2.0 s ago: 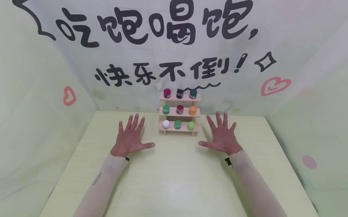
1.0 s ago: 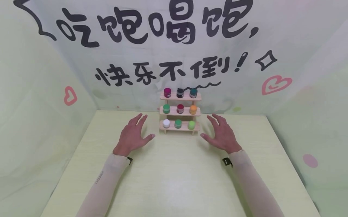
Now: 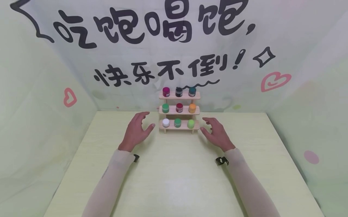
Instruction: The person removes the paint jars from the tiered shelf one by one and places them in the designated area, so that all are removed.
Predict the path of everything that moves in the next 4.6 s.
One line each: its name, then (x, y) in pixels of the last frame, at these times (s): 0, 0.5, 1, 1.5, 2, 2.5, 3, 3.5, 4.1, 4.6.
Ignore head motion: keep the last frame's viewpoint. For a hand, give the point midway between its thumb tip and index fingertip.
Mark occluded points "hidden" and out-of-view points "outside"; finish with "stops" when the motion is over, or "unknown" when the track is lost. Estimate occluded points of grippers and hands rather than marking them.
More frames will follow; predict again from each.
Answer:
teal paint jar: (192, 92) (192, 92) (192, 92) (192, 92) (193, 92) (195, 95) (190, 109) (180, 129) (168, 143) (165, 144)
left hand: (151, 119) (154, 117) (162, 125) stops
right hand: (203, 124) (202, 121) (202, 104) (196, 91) (192, 90) (195, 95) (190, 109) (179, 129) (167, 143) (164, 144)

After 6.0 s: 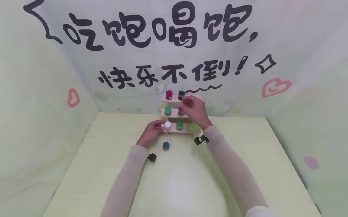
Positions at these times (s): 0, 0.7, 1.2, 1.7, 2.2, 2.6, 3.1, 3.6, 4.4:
black paint jar: (181, 95) (181, 95) (182, 96) (183, 103) (182, 115) (182, 125) (181, 137) (179, 145) (179, 147)
right hand: (182, 102) (182, 94) (182, 95) (183, 102) (181, 115) (182, 125) (180, 138) (179, 146) (182, 142)

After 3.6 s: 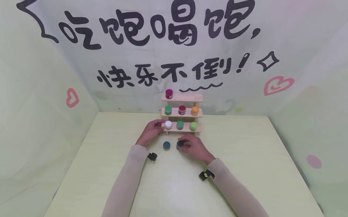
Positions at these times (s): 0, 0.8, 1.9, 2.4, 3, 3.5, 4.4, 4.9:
magenta paint jar: (169, 94) (169, 94) (169, 94) (169, 94) (170, 94) (178, 99) (188, 119) (192, 132)
right hand: (180, 145) (182, 142) (176, 107) (172, 93) (170, 93) (177, 97) (188, 119) (192, 132)

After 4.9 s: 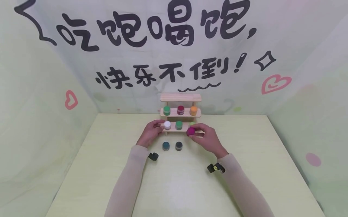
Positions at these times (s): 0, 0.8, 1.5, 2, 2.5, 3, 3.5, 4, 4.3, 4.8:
magenta paint jar: (191, 132) (191, 147) stops
orange paint jar: (194, 111) (194, 111) (194, 111) (194, 111) (194, 111) (194, 110) (193, 113) (191, 120) (189, 126) (181, 137)
right hand: (191, 132) (191, 148) (192, 143) (197, 129) (198, 112) (193, 109) (193, 112) (191, 119) (189, 125) (180, 138)

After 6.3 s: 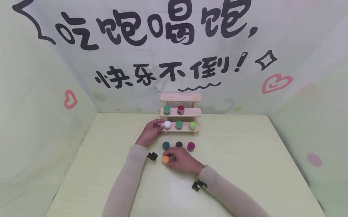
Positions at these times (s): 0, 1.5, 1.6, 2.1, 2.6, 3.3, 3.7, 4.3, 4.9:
dark red paint jar: (181, 110) (181, 110) (181, 110) (181, 110) (181, 110) (182, 111) (185, 113) (187, 121) (186, 133)
right hand: (165, 161) (179, 123) (180, 119) (186, 108) (182, 107) (181, 109) (184, 113) (186, 121) (185, 134)

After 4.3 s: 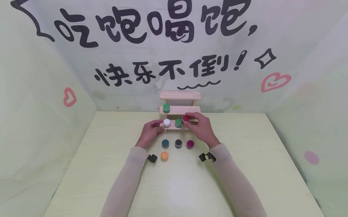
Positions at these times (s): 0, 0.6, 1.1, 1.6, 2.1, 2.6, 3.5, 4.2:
dark red paint jar: (186, 119) (185, 132) (183, 142) (181, 153) (180, 156) stops
right hand: (185, 119) (184, 132) (181, 143) (180, 154) (179, 158) (179, 157) (178, 134) (173, 111)

